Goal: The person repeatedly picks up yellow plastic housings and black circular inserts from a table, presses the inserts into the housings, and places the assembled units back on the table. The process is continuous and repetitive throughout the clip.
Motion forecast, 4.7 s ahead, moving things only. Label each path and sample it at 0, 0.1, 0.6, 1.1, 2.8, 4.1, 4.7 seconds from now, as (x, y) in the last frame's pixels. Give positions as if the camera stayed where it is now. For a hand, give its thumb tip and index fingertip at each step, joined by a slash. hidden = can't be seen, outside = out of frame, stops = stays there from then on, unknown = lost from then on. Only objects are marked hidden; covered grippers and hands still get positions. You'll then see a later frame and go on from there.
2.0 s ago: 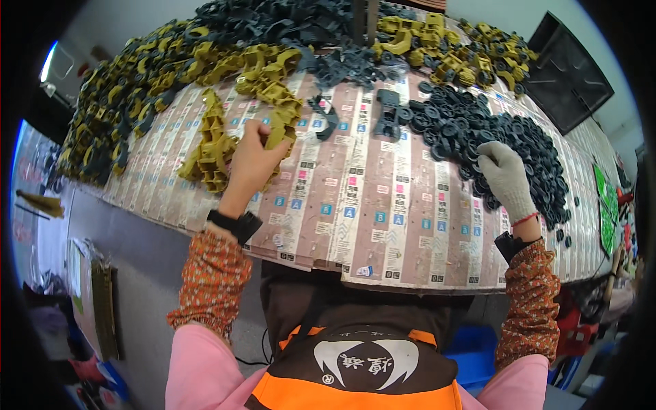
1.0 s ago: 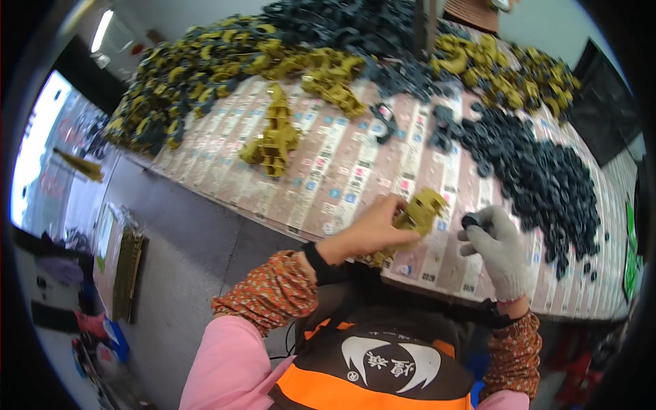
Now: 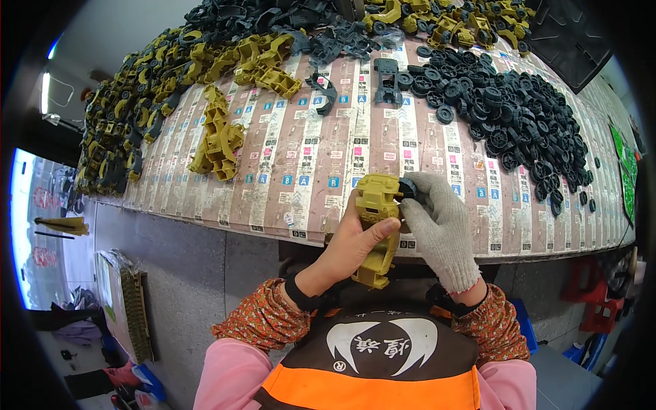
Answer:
yellow plastic toy car housing: (377, 228) (379, 228) (387, 233) (372, 207) (400, 197) (393, 214) (384, 196)
black plastic wheel: (407, 190) (409, 191) (416, 212) (392, 167) hidden (417, 197) hidden
left hand: (396, 219)/(381, 192) (400, 222)/(379, 191) (401, 236)/(377, 207) (386, 189)/(376, 173) (414, 206)/(391, 169) (372, 245)/(382, 192) (348, 211)/(345, 187)
right hand: (410, 201)/(408, 181) (412, 207)/(412, 181) (418, 223)/(413, 205) (451, 116)/(451, 108) (428, 237)/(415, 205) (533, 189)/(536, 174) (509, 175)/(517, 174)

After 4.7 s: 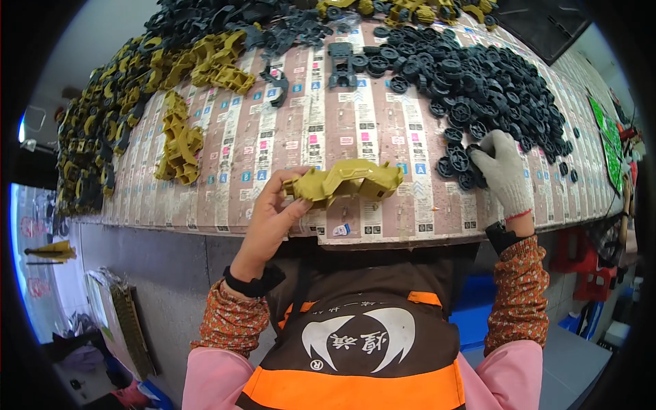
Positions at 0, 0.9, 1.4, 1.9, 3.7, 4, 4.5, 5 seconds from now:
yellow plastic toy car housing: (343, 182) (349, 212) (356, 224) (364, 228) (320, 199) (339, 203) (372, 36) hidden
black plastic wheel: (476, 154) (447, 165) (385, 185) (389, 207) (328, 167) hidden hidden hidden
black plastic wheel: hidden hidden (450, 163) (450, 163) (369, 234) hidden hidden hidden
left hand: (307, 201)/(303, 177) (323, 162)/(352, 158) (367, 192)/(345, 155) (381, 222)/(365, 172) (342, 190)/(278, 147) (364, 215)/(303, 172) (269, 148)/(255, 126) (248, 107)/(234, 99)
right hand: (480, 150)/(488, 149) (451, 165)/(447, 155) (389, 198)/(386, 178) (390, 218)/(386, 194) (381, 245)/(371, 218) (372, 251)/(367, 219) (399, 58)/(393, 69) (387, 6)/(390, 7)

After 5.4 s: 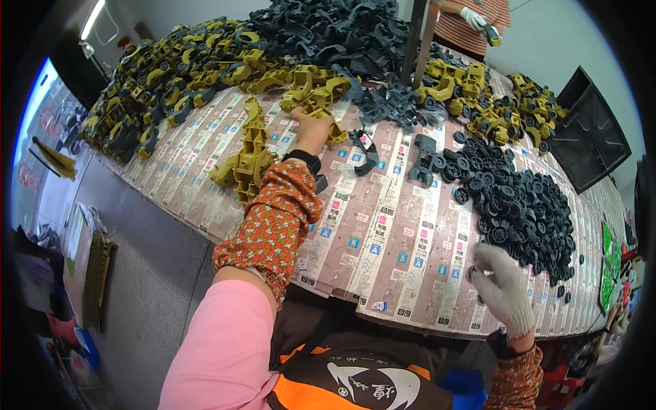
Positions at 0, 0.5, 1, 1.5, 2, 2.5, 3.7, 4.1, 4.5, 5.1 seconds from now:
yellow plastic toy car housing: (329, 128) (343, 177) (389, 249) (398, 303) (397, 312) (409, 316) (391, 280) (391, 282) (395, 285) (406, 293)
black plastic wheel: (486, 295) (486, 295) (487, 294) (463, 294) (436, 289) hidden (406, 241) (407, 242) (412, 255) (434, 268)
black plastic wheel: (476, 273) (476, 273) (476, 273) (476, 273) (476, 273) (476, 273) (416, 305) (414, 304) (408, 311) hidden
left hand: (331, 118)/(300, 111) (318, 175)/(340, 146) (373, 229)/(401, 222) (407, 283)/(411, 256) (411, 303)/(408, 267) (414, 323)/(420, 277) (401, 260)/(390, 235) (404, 266)/(389, 232) (408, 275)/(390, 233) (424, 286)/(415, 242)
right hand: (480, 274)/(479, 254) (499, 302)/(501, 289) (488, 299)/(495, 286) (459, 297)/(463, 287) (429, 297)/(437, 279) (430, 313)/(434, 298) (416, 312)/(419, 295) (413, 316)/(416, 293) (408, 327)/(412, 298) (424, 319)/(419, 299)

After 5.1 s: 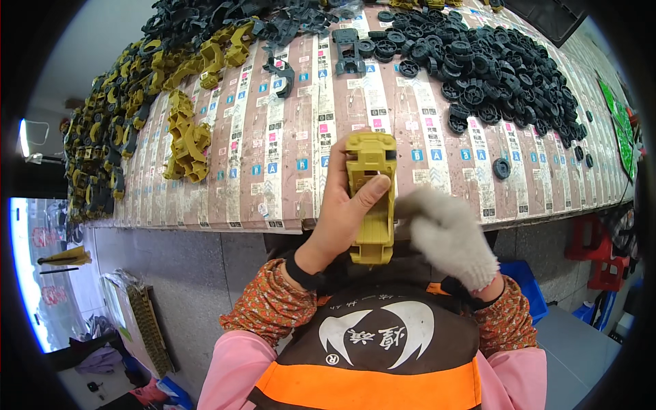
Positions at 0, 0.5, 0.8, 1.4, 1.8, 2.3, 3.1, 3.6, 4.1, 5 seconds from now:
yellow plastic toy car housing: (371, 197) (406, 175) (373, 168) (354, 183) (352, 185) (361, 192) (386, 217) (397, 221) (355, 185) (343, 179)
black plastic wheel: (393, 155) (364, 146) (350, 142) hidden hidden hidden hidden hidden hidden hidden
black plastic wheel: hidden hidden hidden (471, 159) (474, 154) (476, 153) (414, 182) (388, 163) (362, 145) (347, 137)
black plastic wheel: hidden hidden hidden (453, 140) (453, 140) (453, 140) (453, 140) (453, 140) (449, 152) (392, 209)
left hand: (390, 180)/(366, 135) (349, 181)/(361, 142) (340, 149)/(355, 130) (360, 163)/(350, 141) (357, 163)/(351, 143) (370, 172)/(359, 146) (402, 207)/(377, 159) (414, 225)/(395, 165) (355, 157)/(346, 140) (349, 158)/(315, 132)
right hand: (417, 222)/(403, 199) (452, 181)/(445, 179) (451, 157)/(452, 147) (481, 148)/(479, 139) (479, 191)/(473, 176) (483, 160)/(485, 139) (424, 191)/(413, 172) (431, 214)/(420, 179) (446, 152)/(453, 145) (399, 226)/(390, 196)

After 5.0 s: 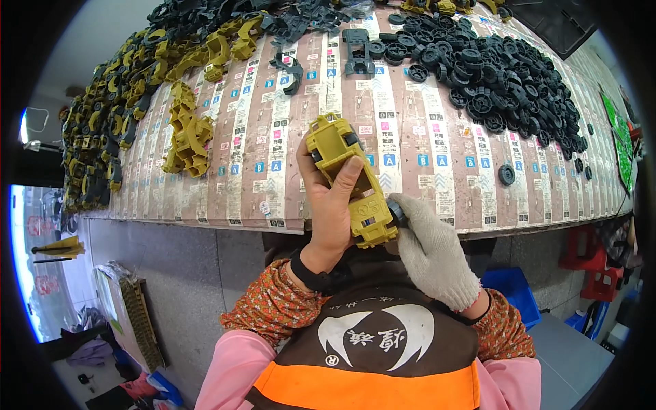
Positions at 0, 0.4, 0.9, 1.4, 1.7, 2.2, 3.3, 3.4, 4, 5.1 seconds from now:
yellow plastic toy car housing: (351, 181) (363, 195) (372, 148) outside hidden hidden hidden hidden hidden hidden
yellow plastic toy car housing: (192, 147) (192, 147) (192, 147) (192, 147) (192, 147) (200, 125) (382, 225) (381, 225) (418, 228) (414, 205)
black plastic wheel: (506, 174) (506, 174) (506, 174) (506, 174) (506, 174) (506, 174) (420, 186) (418, 186) hidden (430, 176)
left hand: (357, 160)/(322, 132) (393, 199)/(314, 149) (330, 142)/(341, 125) (227, 152)/(232, 140) (187, 153)/(179, 146) (212, 124)/(189, 106) (392, 200)/(389, 175) (392, 203)/(387, 175) (424, 234)/(415, 189) (420, 201)/(407, 164)
right hand: (403, 230)/(396, 200) (399, 255)/(398, 207) (412, 193)/(402, 177) outside outside (494, 136)/(485, 113) (427, 197)/(413, 172) (426, 198)/(413, 171) (449, 235)/(454, 186) (556, 129)/(566, 124)

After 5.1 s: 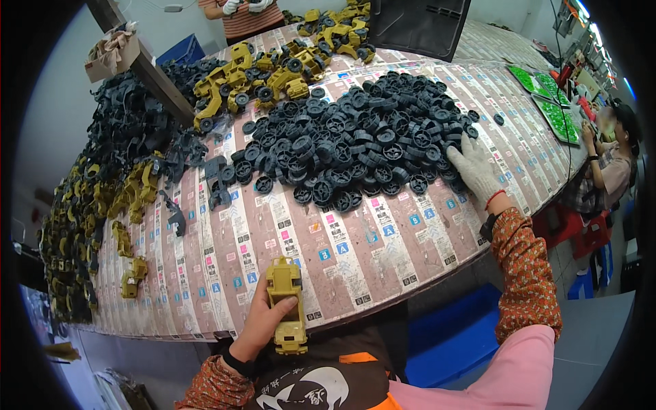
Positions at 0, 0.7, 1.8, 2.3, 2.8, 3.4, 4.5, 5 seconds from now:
yellow plastic toy car housing: (287, 305) (296, 302) (249, 305) (236, 303) (237, 302) (239, 306) (273, 318) (257, 305)
black plastic wheel: (298, 275) hidden (245, 270) (229, 272) (231, 271) hidden hidden hidden
black plastic wheel: hidden hidden (287, 297) (274, 323) (279, 321) (277, 328) hidden hidden
left hand: (295, 299)/(282, 267) (302, 294)/(291, 266) (229, 291)/(245, 279) (224, 296)/(227, 280) (234, 299)/(219, 278) (249, 315)/(215, 285) (200, 302)/(257, 277) (242, 290)/(244, 268)
right hand: (449, 150)/(465, 134) (357, 202)/(377, 169) (295, 301)/(289, 290) (281, 334)/(273, 313) (286, 329)/(280, 309) (288, 337)/(275, 318) (310, 328)/(319, 301) (338, 262)/(342, 252)

